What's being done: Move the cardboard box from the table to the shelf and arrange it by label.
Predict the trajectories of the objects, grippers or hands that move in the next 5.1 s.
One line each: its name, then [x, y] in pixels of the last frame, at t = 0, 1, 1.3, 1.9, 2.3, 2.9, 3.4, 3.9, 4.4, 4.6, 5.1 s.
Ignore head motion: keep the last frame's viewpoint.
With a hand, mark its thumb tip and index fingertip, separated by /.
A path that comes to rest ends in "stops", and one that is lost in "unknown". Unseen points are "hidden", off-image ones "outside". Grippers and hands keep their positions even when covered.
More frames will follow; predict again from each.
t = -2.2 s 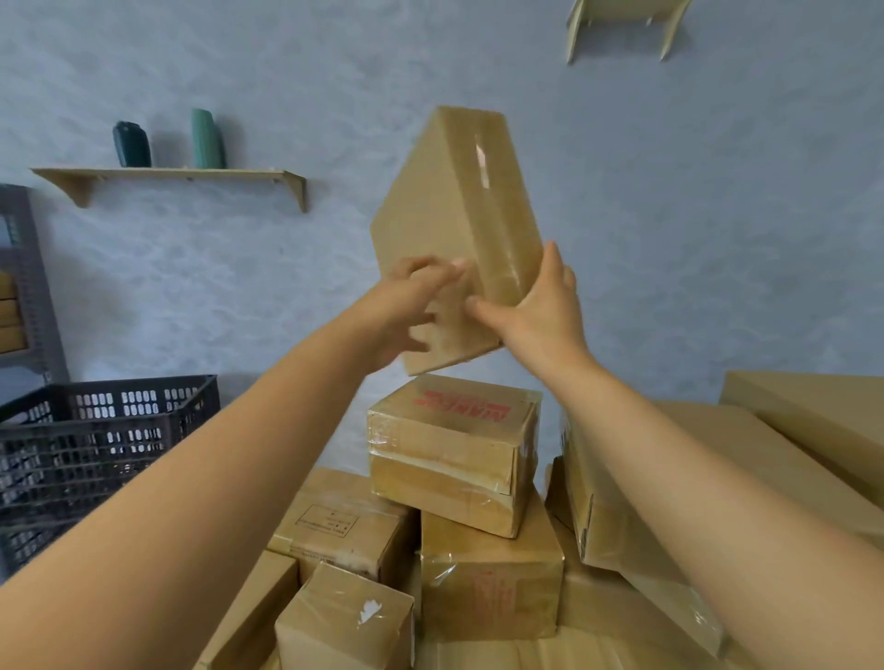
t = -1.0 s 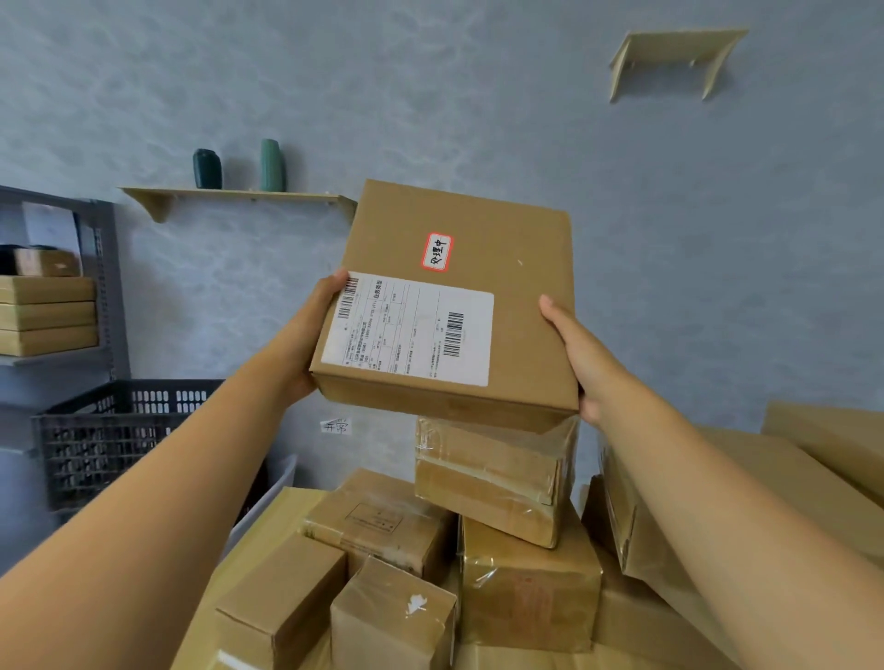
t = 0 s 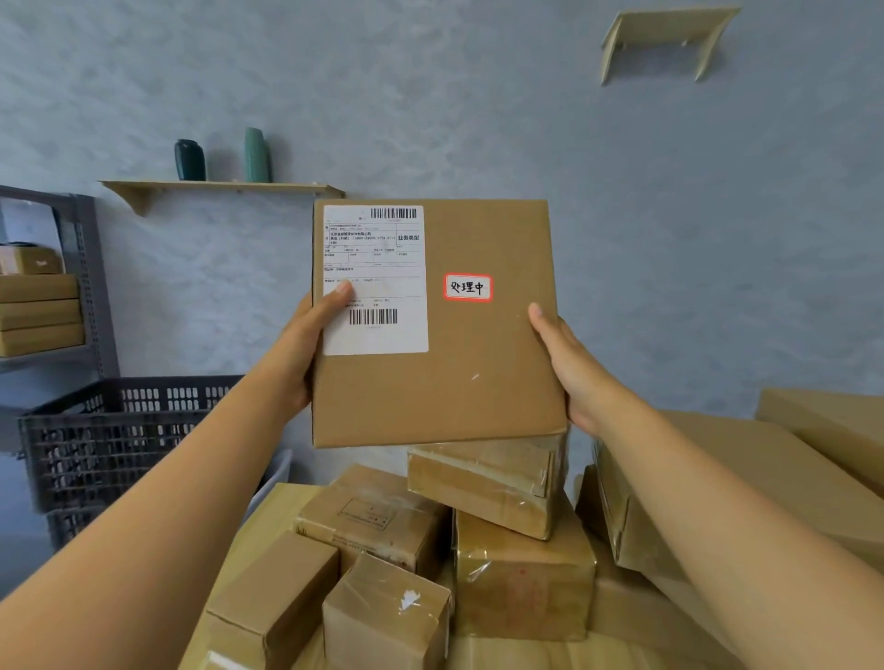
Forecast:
flat cardboard box with 处理中 sticker near its centre: [437, 322] [497, 365] [596, 527] hidden hidden hidden hidden hidden hidden hidden hidden
left hand: [355, 285]/[368, 288] [395, 314]/[428, 317] [460, 374]/[492, 374] unknown
right hand: [528, 304]/[516, 310] [664, 341]/[643, 343] outside unknown

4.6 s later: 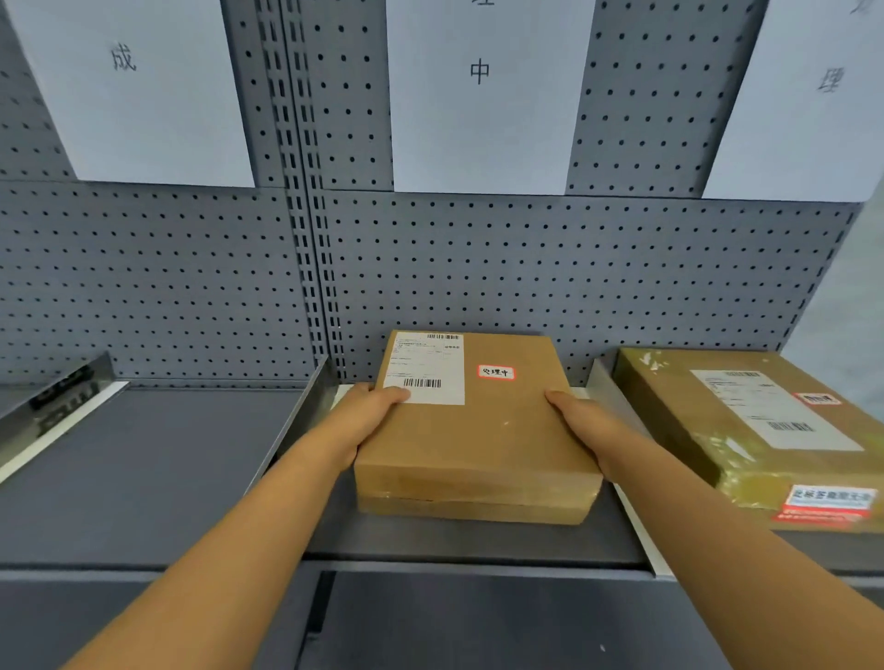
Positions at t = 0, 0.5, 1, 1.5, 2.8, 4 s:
flat cardboard box with 处理中 sticker near its centre: [477, 421] [473, 427] [493, 410] hidden hidden hidden
left hand: [409, 392]/[390, 393] [401, 393]/[387, 382] [113, 417]/[102, 381] unknown
right hand: [546, 388]/[539, 410] [533, 387]/[549, 376] [257, 385]/[238, 351] outside unknown

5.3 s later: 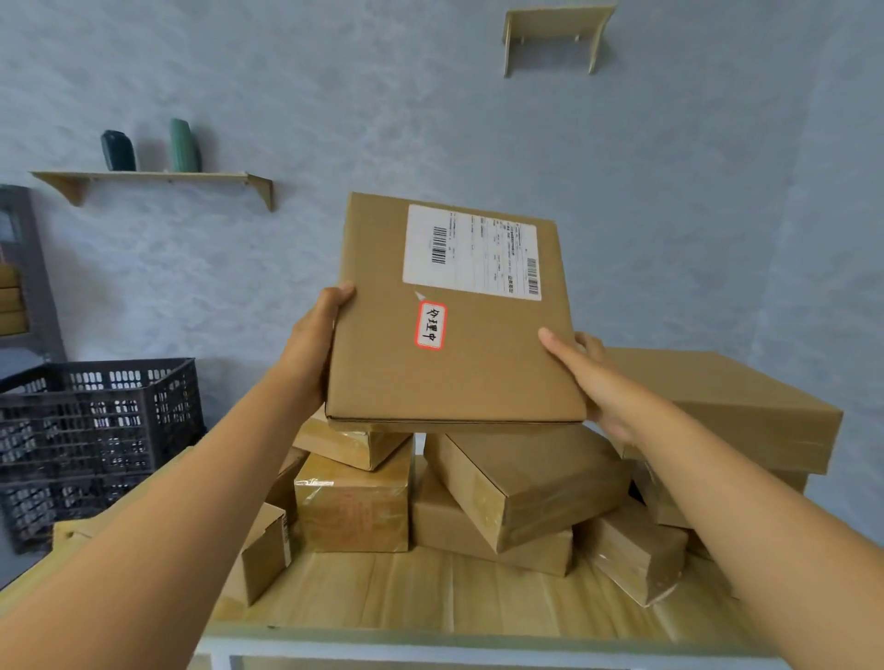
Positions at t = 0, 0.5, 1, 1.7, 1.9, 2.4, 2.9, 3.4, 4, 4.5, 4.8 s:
flat cardboard box with low 处理中 sticker and a small tear: [453, 312] [464, 279] [438, 283] [419, 366] [414, 342] [428, 291] [447, 330] [557, 392] hidden hidden hidden
left hand: [354, 287]/[372, 308] [360, 303]/[359, 333] [375, 309]/[384, 323] [359, 313]/[369, 313] [350, 299]/[354, 303] [349, 271]/[376, 288] [358, 310]/[389, 331] [443, 334]/[483, 365] unknown
right hand: [532, 329]/[559, 332] [518, 315]/[520, 337] [470, 349]/[481, 347] [480, 326]/[462, 291] [478, 287]/[503, 246] [514, 267]/[504, 286] [544, 305]/[529, 324] [742, 394]/[683, 409] unknown

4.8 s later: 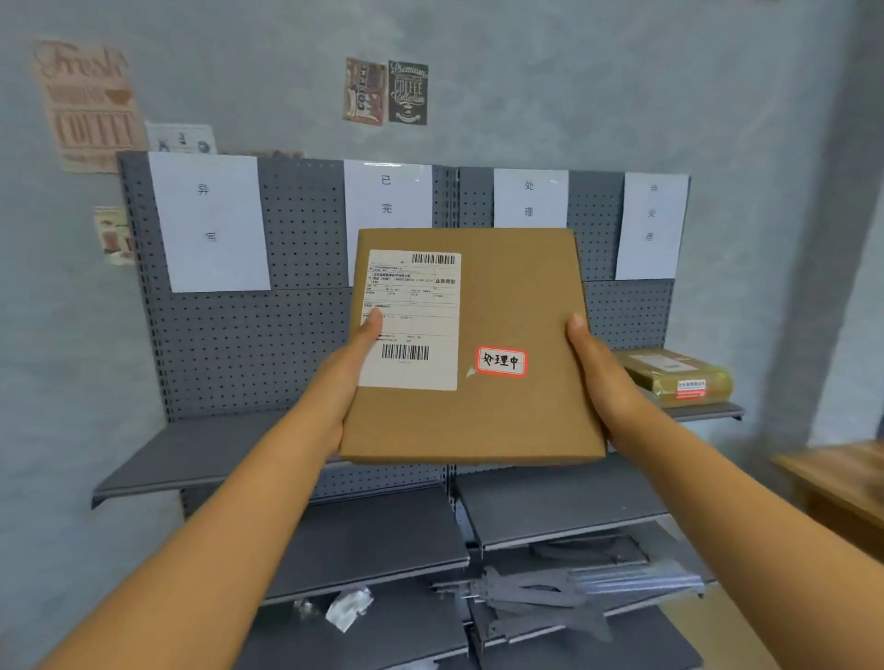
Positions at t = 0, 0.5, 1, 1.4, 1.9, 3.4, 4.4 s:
flat cardboard box with low 处理中 sticker and a small tear: [471, 345] [585, 354] [575, 334] [553, 350] [543, 355] hidden hidden
left hand: [385, 313]/[407, 334] [525, 333]/[526, 345] [533, 318]/[535, 326] [523, 339]/[522, 345] [512, 344]/[511, 354] outside outside
right hand: [569, 313]/[551, 333] [649, 337]/[645, 349] [615, 322]/[607, 332] [581, 338]/[577, 347] [571, 340]/[567, 349] [146, 510]/[97, 484] outside

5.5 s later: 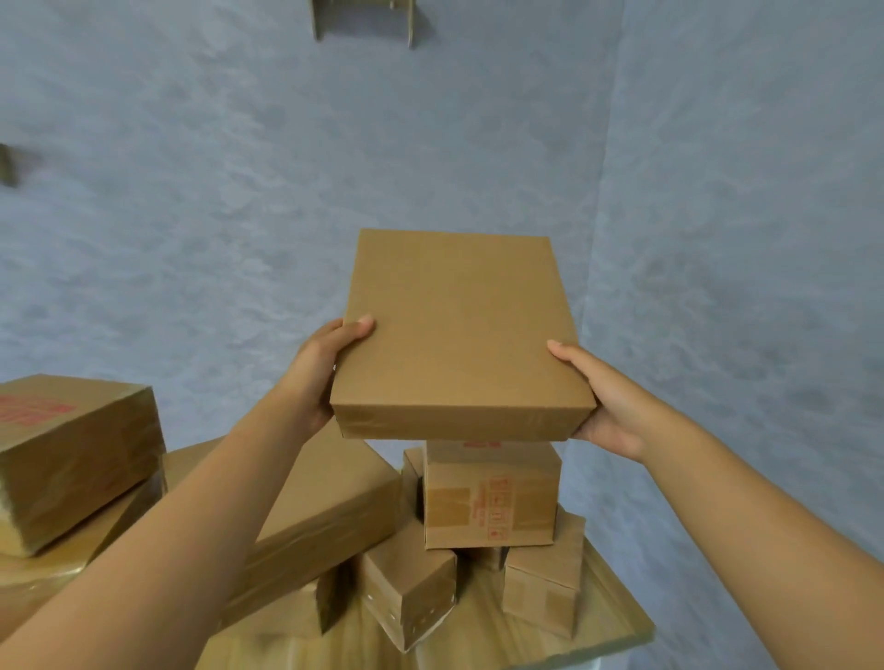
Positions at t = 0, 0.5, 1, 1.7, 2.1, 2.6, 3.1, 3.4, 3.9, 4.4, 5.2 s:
flat cardboard box with 待处理 sticker: [460, 332] [465, 259] [424, 296] [432, 304] [453, 311] [441, 320] [453, 333] [456, 338] [501, 349] [828, 591] hidden
left hand: [372, 322]/[381, 329] [496, 295]/[445, 280] [449, 290]/[381, 304] [352, 312]/[362, 318] [347, 303]/[334, 313] [358, 293]/[379, 312] [370, 302]/[386, 324] [371, 309]/[389, 329] [407, 312]/[419, 334] [614, 461]/[655, 478] unknown
right hand: [543, 348]/[530, 359] [475, 334]/[568, 268] [418, 401]/[446, 313] [492, 330]/[489, 349] [534, 282]/[543, 269] [526, 290]/[513, 300] [541, 308]/[527, 318] [549, 313]/[533, 322] [613, 331]/[593, 341] outside unknown

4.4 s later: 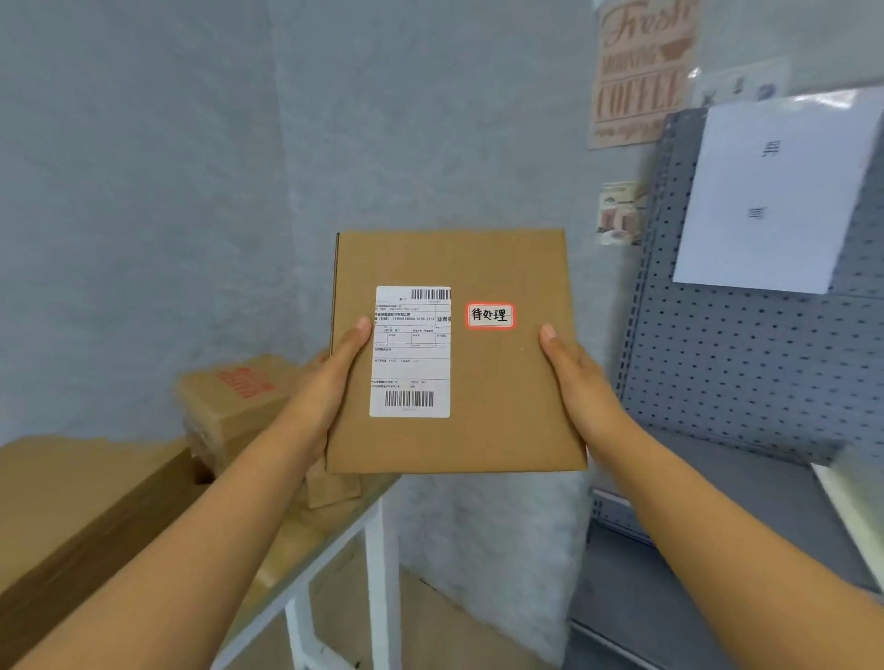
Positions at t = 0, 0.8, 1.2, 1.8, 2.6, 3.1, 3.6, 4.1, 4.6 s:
flat cardboard box with 待处理 sticker: [454, 351] outside hidden hidden hidden hidden hidden hidden hidden
left hand: [373, 322]/[390, 338] outside unknown

